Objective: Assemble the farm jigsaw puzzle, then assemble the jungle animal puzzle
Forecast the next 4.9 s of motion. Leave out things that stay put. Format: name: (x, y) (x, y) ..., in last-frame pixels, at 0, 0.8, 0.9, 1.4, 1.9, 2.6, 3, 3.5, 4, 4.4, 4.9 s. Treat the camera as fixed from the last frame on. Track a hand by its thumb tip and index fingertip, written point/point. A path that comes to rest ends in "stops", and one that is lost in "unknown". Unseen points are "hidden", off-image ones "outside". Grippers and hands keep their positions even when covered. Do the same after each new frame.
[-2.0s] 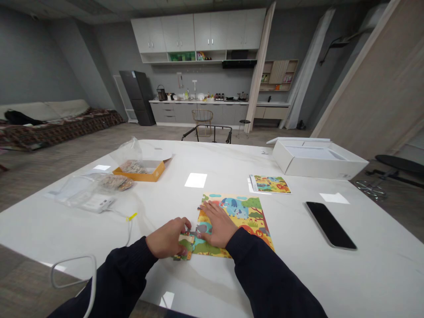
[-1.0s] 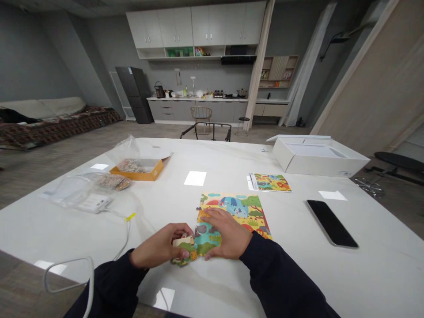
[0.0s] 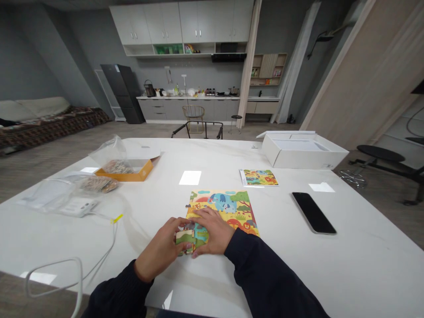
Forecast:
stack of green jigsaw pieces: (185, 238) (190, 235) (190, 235) (201, 236) (206, 237) (205, 229) (217, 235) (222, 237) (224, 231) (238, 238) (240, 233)
left hand: (186, 242)/(191, 227) (185, 244)/(196, 235) (182, 240)/(196, 232) (193, 239)/(209, 228) (204, 253)/(214, 235) (201, 232)/(213, 223) (221, 254)/(232, 234) (216, 246)/(227, 230) (213, 235)/(228, 225) (238, 246)/(251, 235) (236, 247)/(249, 232)
right hand: (191, 260)/(187, 221) (192, 258)/(188, 222) (193, 261)/(188, 222) (211, 245)/(206, 210) (213, 245)/(205, 210) (213, 245)/(204, 211) (231, 231)/(222, 207) (230, 230)/(223, 207) (234, 228)/(227, 205) (245, 230)/(235, 207) (247, 228)/(236, 207)

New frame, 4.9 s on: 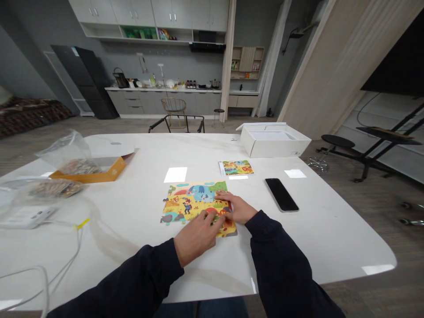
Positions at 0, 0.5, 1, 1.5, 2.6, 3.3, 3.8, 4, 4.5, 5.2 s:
stack of green jigsaw pieces: (216, 221) (221, 218) (229, 220) (232, 222) (192, 203) (195, 206) (187, 199) (174, 187) (149, 180) (145, 179)
left hand: (213, 234)/(224, 219) (212, 226)/(228, 215) (228, 235)/(237, 224) (229, 230)/(237, 222) (203, 217)/(202, 186) (200, 218)/(205, 190) (196, 211)/(202, 189) (180, 195)/(181, 180) (153, 184)/(150, 173) (218, 213)/(220, 202)
right hand: (224, 215)/(213, 198) (221, 208)/(213, 198) (223, 195)/(216, 194) (222, 191)/(216, 193) (197, 185)/(192, 191) (192, 195)/(187, 195) (193, 191)/(183, 193) (200, 184)/(191, 187) (227, 182)/(227, 180) (223, 219)/(217, 192)

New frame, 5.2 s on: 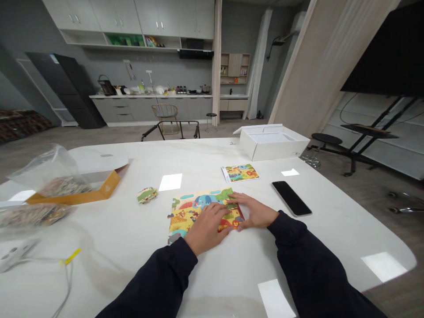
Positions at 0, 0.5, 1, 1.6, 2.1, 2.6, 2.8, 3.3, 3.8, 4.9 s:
stack of yellow multicolored jigsaw pieces: hidden (238, 217) (237, 216) (228, 211) (221, 208) (219, 207) (220, 206) (221, 202) (221, 208) (191, 197)
left hand: (232, 226)/(233, 213) (238, 225)/(233, 218) (236, 227)/(230, 220) (233, 218)/(226, 202) (222, 210)/(223, 200) (221, 209)/(222, 200) (221, 209)/(222, 200) (221, 205)/(221, 201) (219, 209)/(223, 203) (198, 198)/(196, 192)
right hand: (237, 232)/(227, 202) (238, 210)/(233, 200) (235, 214)/(239, 201) (233, 202)/(235, 192) (230, 198)/(236, 195) (229, 200)/(237, 197) (232, 192)/(237, 193) (228, 194)/(234, 195) (223, 194)/(227, 187) (215, 198)/(215, 189)

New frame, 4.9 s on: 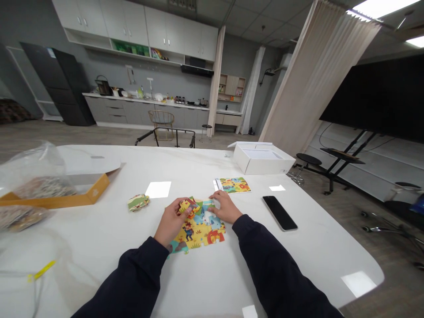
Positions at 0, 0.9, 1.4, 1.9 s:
stack of yellow multicolored jigsaw pieces: (186, 207) (193, 213) (173, 199) (179, 205)
left hand: (194, 208)/(192, 201) (196, 218)/(197, 211) (179, 199)/(174, 188) (187, 206)/(186, 201)
right hand: (209, 209)/(209, 200) (211, 192)/(210, 188) (190, 206)/(189, 197) (194, 201)/(194, 196)

